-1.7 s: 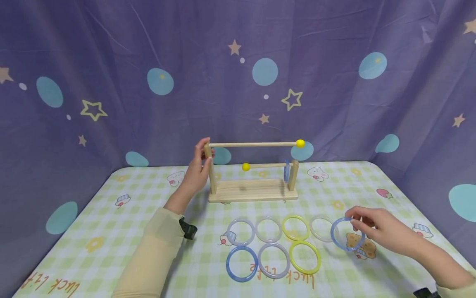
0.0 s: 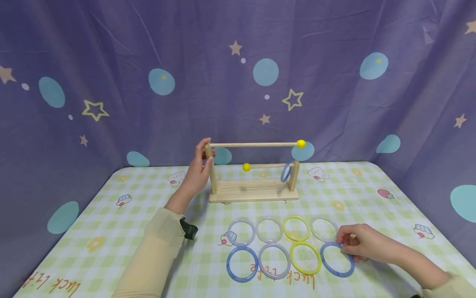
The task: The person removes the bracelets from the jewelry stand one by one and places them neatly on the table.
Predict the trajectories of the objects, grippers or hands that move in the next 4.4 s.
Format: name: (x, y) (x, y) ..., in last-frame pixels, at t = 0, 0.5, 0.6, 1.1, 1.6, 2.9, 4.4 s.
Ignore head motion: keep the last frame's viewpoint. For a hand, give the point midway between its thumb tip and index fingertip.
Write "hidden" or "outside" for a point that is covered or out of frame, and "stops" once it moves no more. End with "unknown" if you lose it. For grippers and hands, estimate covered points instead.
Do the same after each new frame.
light blue bangle bracelet: (286, 172) (286, 172) (286, 172) (286, 172) (286, 172) (269, 174) (253, 184)
right hand: (333, 248) (324, 226) (318, 219) (292, 190) (282, 184) (263, 181) (255, 181)

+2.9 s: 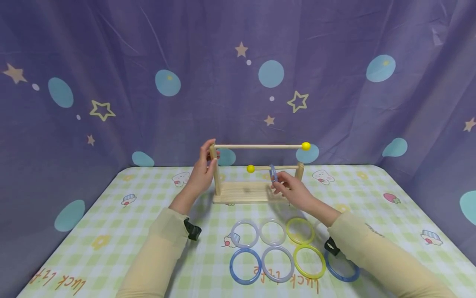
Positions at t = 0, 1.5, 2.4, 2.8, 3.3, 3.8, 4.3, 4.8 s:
light blue bangle bracelet: (274, 175) (257, 185) (316, 194) (341, 203) (361, 217) (373, 230) (378, 246) (378, 256)
right hand: (267, 182) (259, 183) (320, 190) (344, 196) (361, 207) (370, 218) (372, 233) (366, 243)

